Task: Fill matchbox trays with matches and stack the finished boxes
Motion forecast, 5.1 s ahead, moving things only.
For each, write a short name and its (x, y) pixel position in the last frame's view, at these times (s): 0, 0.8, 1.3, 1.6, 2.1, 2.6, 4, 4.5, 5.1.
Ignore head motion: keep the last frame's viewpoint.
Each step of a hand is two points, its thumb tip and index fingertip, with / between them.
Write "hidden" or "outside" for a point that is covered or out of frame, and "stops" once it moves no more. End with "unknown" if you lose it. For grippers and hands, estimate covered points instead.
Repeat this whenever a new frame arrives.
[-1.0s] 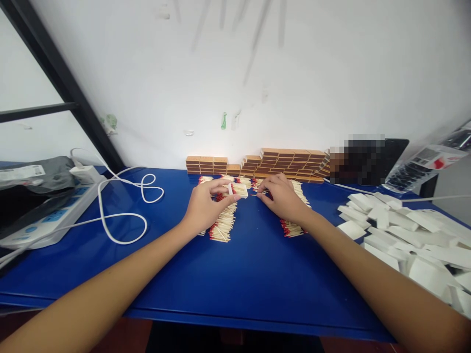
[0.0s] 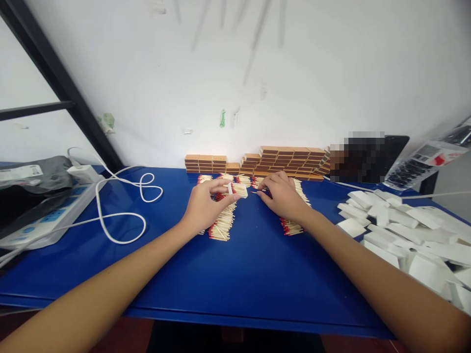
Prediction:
white matchbox tray: (238, 189) (239, 190) (240, 193) (241, 193) (242, 194) (241, 191) (229, 179) (217, 171) (218, 171)
brown matchbox sleeve: hidden hidden hidden hidden hidden hidden hidden (256, 155) (256, 202)
pinch of red-tipped matches: (258, 190) (253, 185) (244, 190) hidden hidden hidden hidden hidden hidden
left hand: (243, 197)/(232, 182) (242, 198)/(233, 184) (246, 202)/(237, 186) (247, 202)/(239, 187) (248, 203)/(242, 188) (246, 198)/(239, 185) (231, 183)/(224, 177) (222, 175)/(213, 169) (222, 174)/(216, 170)
right hand: (258, 191)/(259, 191) (255, 185)/(254, 188) (247, 190)/(245, 194) (246, 190)/(245, 190) (245, 190)/(245, 190) (244, 188)/(245, 189) (273, 166)/(266, 155) (257, 161)/(255, 158) (259, 204)/(262, 203)

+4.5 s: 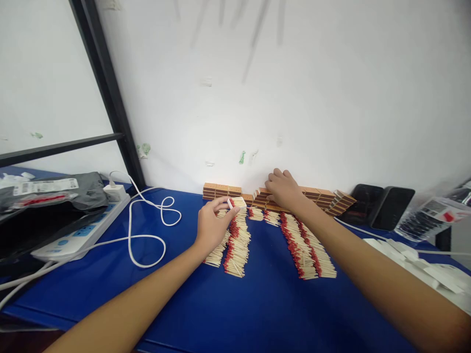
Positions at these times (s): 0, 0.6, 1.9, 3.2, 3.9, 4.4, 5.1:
white matchbox tray: (237, 203) (238, 203) (256, 220) (255, 238) hidden hidden hidden
brown matchbox sleeve: (271, 189) (271, 237) (276, 223) (268, 241) (252, 193) (248, 195) (248, 194)
left hand: (242, 208)/(233, 199) (242, 207)/(235, 201) (258, 230)/(249, 213) (263, 231)/(278, 242) (224, 191)/(226, 202) (219, 188)/(223, 197) (223, 191)/(225, 204)
right hand: (271, 195)/(269, 191) (274, 239)/(278, 239) (276, 233)/(276, 218) (262, 252)/(264, 233) (253, 198)/(256, 194) (251, 195)/(252, 196) (257, 193)/(259, 192)

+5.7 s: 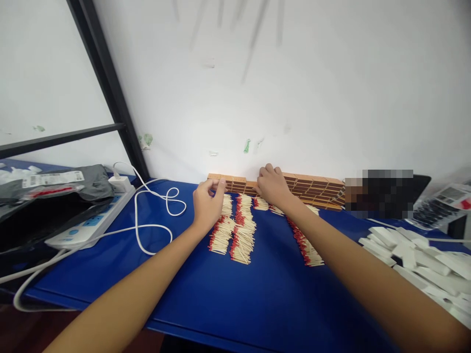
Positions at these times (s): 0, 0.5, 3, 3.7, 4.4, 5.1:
white matchbox tray: hidden hidden (259, 240) (263, 247) (263, 247) (261, 227)
left hand: (223, 179)/(226, 188) (209, 178)/(207, 177) outside (264, 258)/(265, 244) (261, 257)/(261, 246) (263, 236)/(261, 224)
right hand: (255, 186)/(260, 183) (263, 179)/(266, 181) (289, 213)/(286, 220) (281, 210)/(284, 217) (279, 211)/(282, 216) (269, 227)/(274, 232)

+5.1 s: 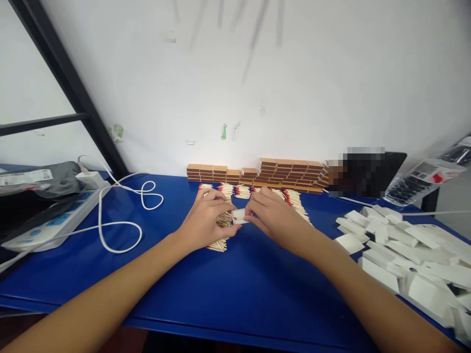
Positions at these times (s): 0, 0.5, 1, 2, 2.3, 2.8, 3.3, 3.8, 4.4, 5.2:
white matchbox tray: (241, 216) (242, 211) (243, 211) (234, 202) (235, 202) (236, 205) (241, 211) (242, 209) (242, 209) (238, 205)
pinch of red-tipped matches: hidden (258, 195) (258, 200) (250, 219) (247, 219) (251, 199) hidden hidden hidden hidden
pinch of red-tipped matches: hidden hidden hidden hidden hidden hidden hidden (258, 193) (255, 201) (253, 212)
left hand: (239, 224)/(237, 212) (239, 219)/(239, 206) (239, 219)/(239, 207) (230, 209)/(231, 196) (231, 210)/(231, 197) (235, 213)/(233, 202) (240, 221)/(238, 204) (239, 219)/(238, 204) (238, 217)/(237, 204) (235, 214)/(234, 200)
right hand: (246, 215)/(251, 219) (262, 194)/(263, 197) (264, 200)/(267, 204) (260, 215)/(261, 221) (252, 219)/(253, 221) (257, 198)/(258, 201) (245, 210)/(244, 214) (262, 197)/(263, 198) (260, 199)/(261, 203) (256, 212)/(257, 215)

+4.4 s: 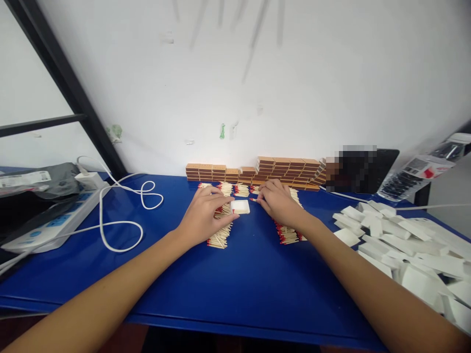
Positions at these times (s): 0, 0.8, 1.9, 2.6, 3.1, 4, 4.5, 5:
white matchbox tray: (241, 207) (237, 203) (238, 212) (234, 200) (227, 192) (227, 190) (228, 192) (232, 199)
pinch of red-tipped matches: (254, 199) (252, 210) hidden hidden hidden hidden hidden hidden
pinch of red-tipped matches: hidden hidden hidden (250, 210) (242, 203) (242, 203) (244, 205) (247, 198)
left hand: (237, 215)/(236, 202) (234, 212)/(233, 199) (237, 219)/(239, 205) (230, 208)/(229, 194) (225, 198)/(223, 186) (225, 197)/(221, 187) (226, 199)/(223, 188) (229, 206)/(228, 193)
right hand: (258, 197)/(259, 201) (255, 210)/(256, 213) (242, 211)/(242, 216) (253, 208)/(255, 206) (246, 202)/(247, 205) (247, 201)/(247, 204) (249, 205)/(249, 208) (252, 197)/(251, 200)

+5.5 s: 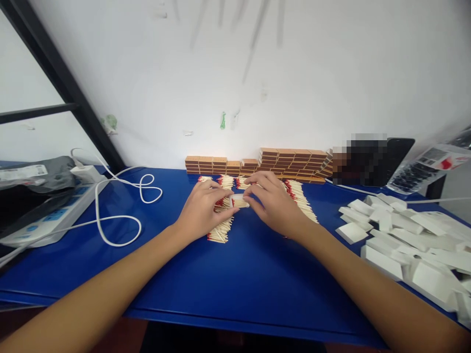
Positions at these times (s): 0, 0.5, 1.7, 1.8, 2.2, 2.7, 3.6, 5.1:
white matchbox tray: (240, 201) (235, 193) (236, 196) (232, 192) (228, 185) (230, 189) (239, 198) (232, 195)
left hand: (237, 208)/(236, 195) (230, 201)/(229, 188) (232, 203)/(229, 191) (229, 199)/(225, 188) (225, 193)/(223, 184) (227, 195)/(225, 185) (239, 206)/(235, 194) (230, 201)/(226, 189)
right hand: (247, 195)/(243, 200) (250, 199)/(252, 202) (248, 193)/(245, 192) (250, 194)/(245, 188) (249, 194)/(242, 191) (247, 192)/(244, 191) (242, 196)/(239, 198) (250, 188)/(244, 188)

